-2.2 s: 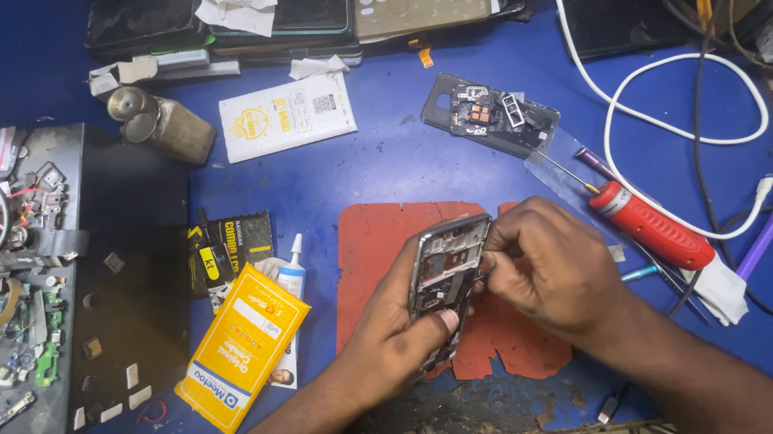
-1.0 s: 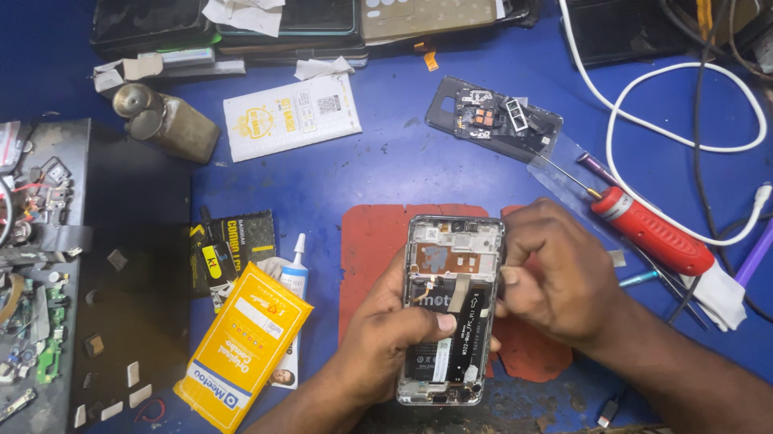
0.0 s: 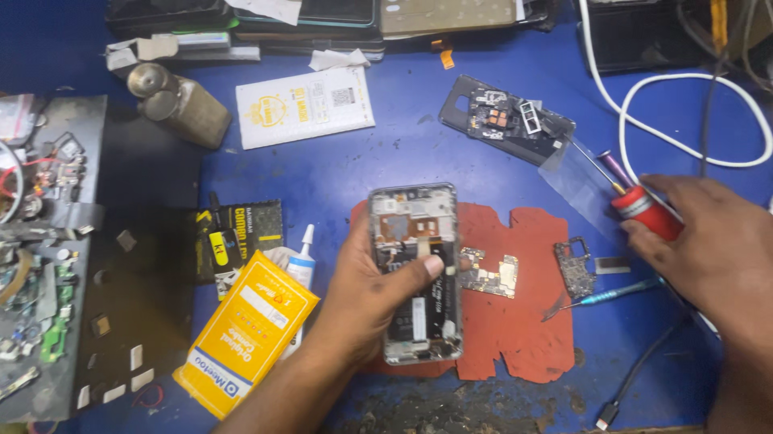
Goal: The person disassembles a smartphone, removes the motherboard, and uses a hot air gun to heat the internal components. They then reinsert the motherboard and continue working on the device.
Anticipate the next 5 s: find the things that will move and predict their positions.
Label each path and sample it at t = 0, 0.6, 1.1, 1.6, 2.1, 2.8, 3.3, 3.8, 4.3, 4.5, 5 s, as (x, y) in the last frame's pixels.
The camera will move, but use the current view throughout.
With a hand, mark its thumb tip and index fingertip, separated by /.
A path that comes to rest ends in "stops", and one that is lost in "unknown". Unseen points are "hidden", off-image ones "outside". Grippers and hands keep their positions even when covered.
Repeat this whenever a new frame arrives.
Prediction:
opened smartphone with exposed battery: (418, 274) (417, 270) (423, 277) (426, 286) (426, 286) (424, 288) (424, 290) (428, 295) (422, 290) stops
red electric tool with thin metal shaft: (658, 219) (665, 207) (599, 248) (600, 250) (599, 251) (599, 253) (598, 254) (597, 256) (600, 258) (604, 256) (595, 257)
left hand: (438, 259)/(422, 209) (438, 253)/(427, 208) (443, 263)/(431, 213) (447, 273)/(439, 225) (446, 273)/(437, 220) (444, 274)/(435, 221) (441, 277)/(434, 221) (448, 283)/(443, 230) (441, 276)/(435, 221) stops
right hand: (621, 223)/(647, 182) (631, 215)/(670, 184) (566, 262)/(599, 224) (562, 265)/(596, 226) (563, 265)/(598, 228) (559, 266)/(597, 230) (558, 268)/(594, 232) (556, 274)/(594, 234) (561, 271)/(598, 231) (563, 267)/(601, 230) (555, 272)/(592, 234)

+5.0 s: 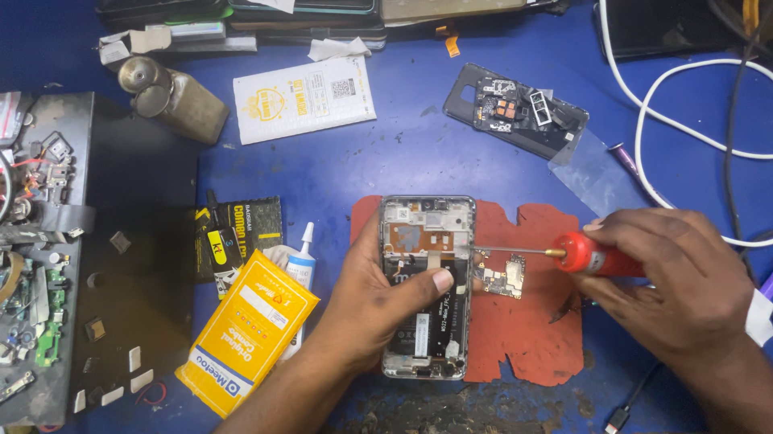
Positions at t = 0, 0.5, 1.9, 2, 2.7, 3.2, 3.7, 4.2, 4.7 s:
opened smartphone with exposed battery: (426, 287) (427, 290) (420, 280) (420, 280) (419, 280) (417, 280) (389, 244) (359, 265) (432, 309)
red electric tool with thin metal shaft: (608, 258) (625, 249) (608, 259) (608, 260) (607, 262) (604, 263) (630, 236) (534, 247) (643, 308)
phone motherboard with metal shields: (500, 276) (500, 276) (500, 276) (500, 276) (500, 276) (500, 276) (500, 276) (488, 260) (490, 257)
left hand: (444, 278)/(437, 218) (444, 278)/(438, 218) (438, 267)/(426, 210) (439, 269)/(425, 211) (438, 267)/(424, 208) (437, 266)/(423, 208) (400, 226)/(377, 174) (262, 263)/(324, 211) (363, 333)/(357, 281)
right hand: (565, 269)/(605, 230) (580, 257)/(626, 218) (567, 268)/(604, 233) (567, 268)/(603, 233) (564, 276)/(600, 236) (564, 275)/(599, 235) (591, 249)/(632, 194) (508, 264)/(523, 221) (609, 328)/(641, 271)

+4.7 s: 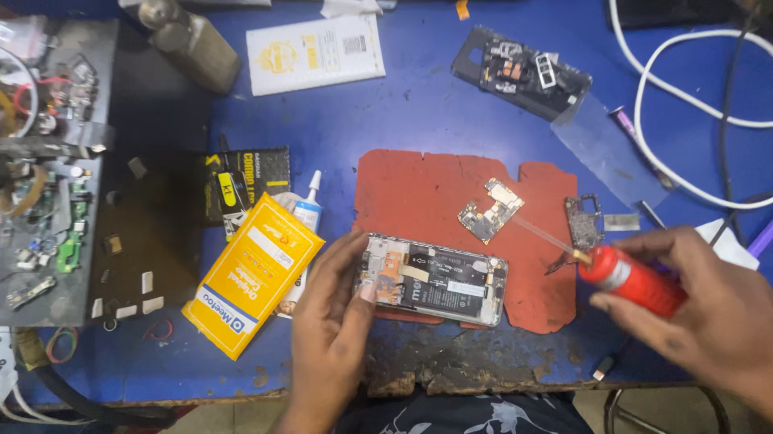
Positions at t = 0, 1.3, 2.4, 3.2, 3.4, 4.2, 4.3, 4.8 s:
opened smartphone with exposed battery: (430, 280) (430, 304) (425, 309) (419, 311) stops
red electric tool with thin metal shaft: (635, 281) (580, 430) (659, 364) (641, 386) (636, 383) (626, 375) (625, 371) (626, 342)
left hand: (364, 290)/(360, 241) (255, 390)/(263, 381) (486, 361)/(507, 299) (499, 348)/(521, 288) (497, 348)/(522, 286) (495, 344)/(518, 279) (497, 343)/(518, 279) (501, 340)/(517, 274)
right hand: (602, 300)/(636, 245) outside/(568, 384) (626, 383)/(644, 321) (613, 403)/(636, 351) (615, 395)/(634, 346) (611, 388)/(629, 340) (608, 385)/(624, 336) (617, 366)/(622, 310)

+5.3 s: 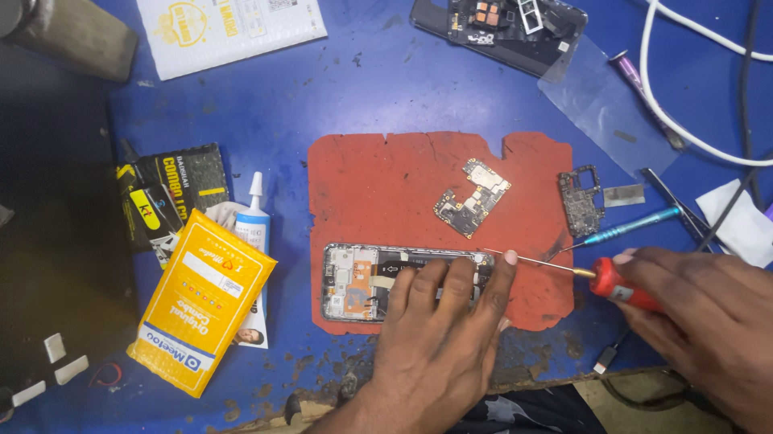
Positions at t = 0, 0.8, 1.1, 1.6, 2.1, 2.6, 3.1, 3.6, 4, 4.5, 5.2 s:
opened smartphone with exposed battery: (408, 285) (411, 287) (411, 287) (411, 286) (411, 287) (413, 287) (413, 286) (419, 288) (423, 287) (429, 288) (440, 288)
red electric tool with thin metal shaft: (635, 291) (648, 313) (648, 323) (624, 299) (619, 295) (626, 297) (615, 291) (601, 289) (591, 288) (584, 290) (578, 297)
left hand: (495, 326)/(504, 257) (495, 325)/(511, 257) (494, 325)/(509, 254) (502, 328)/(500, 256) (502, 328)/(497, 257) (505, 334)/(499, 260) (508, 334)/(491, 258) (500, 336)/(466, 257) (496, 336)/(457, 251) (485, 336)/(448, 251) (481, 338)/(450, 254)
right hand: (622, 311)/(627, 263) (631, 336)/(638, 279) (629, 337)/(639, 290) (617, 316)/(617, 270) (610, 314)/(611, 268) (609, 312)/(616, 264) (608, 311)/(608, 262) (595, 306)/(594, 264) (592, 310)/(586, 264) (577, 310)/(579, 260) (572, 326)/(576, 268)

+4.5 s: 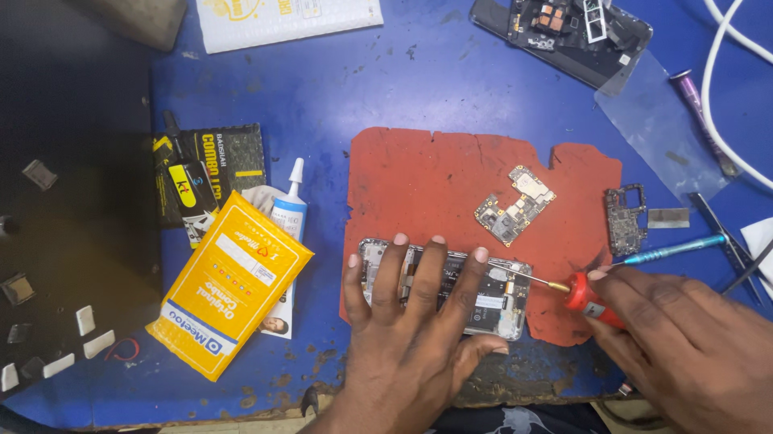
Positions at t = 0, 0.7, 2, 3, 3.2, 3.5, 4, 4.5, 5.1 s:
opened smartphone with exposed battery: (441, 289) (447, 290) (458, 291) stops
red electric tool with thin metal shaft: (605, 307) (596, 314) (584, 318) (576, 313) (577, 313) (577, 316) (578, 316) (575, 314) (566, 308)
left hand: (504, 345)/(476, 257) (499, 346)/(477, 259) (486, 341)/(465, 258) (469, 335)/(447, 256) (469, 332)/(448, 257) (472, 337)/(447, 256) (470, 338)/(447, 256) (468, 339)/(442, 254) (466, 337)/(437, 250)
right hand: (595, 326)/(604, 277) (586, 342)/(598, 285) (572, 351)/(586, 300) (568, 347)/(578, 296) (570, 348)/(580, 296) (570, 348)/(580, 301) (570, 353)/(584, 298) (572, 351)/(581, 294) (567, 343)/(574, 281)

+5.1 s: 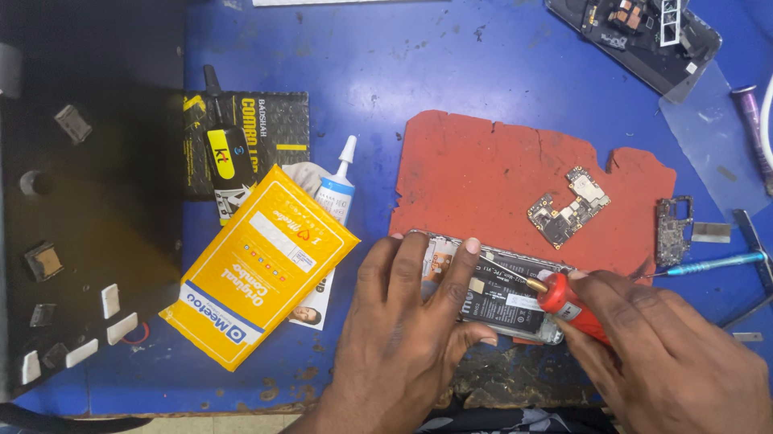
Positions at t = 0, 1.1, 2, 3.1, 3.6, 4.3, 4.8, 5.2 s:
opened smartphone with exposed battery: (487, 288) (489, 287) (483, 286) (483, 285) (480, 274) (478, 250) (455, 249) (455, 249)
red electric tool with thin metal shaft: (580, 311) (576, 301) (568, 298) (557, 293) (564, 285) (567, 310) (543, 370) (608, 300)
left hand: (489, 336)/(468, 246) (488, 337)/(464, 244) (481, 334)/(459, 243) (484, 333)/(460, 245) (480, 328)/(460, 232) (422, 315)/(437, 272) (392, 320)/(390, 309) (306, 286)/(317, 262)
right hand: (577, 345)/(591, 286) (565, 335)/(583, 271) (566, 334)/(579, 269) (546, 325)/(557, 268) (543, 313)/(566, 250) (538, 333)/(549, 265) (530, 380)/(513, 319) (574, 314)/(610, 268)

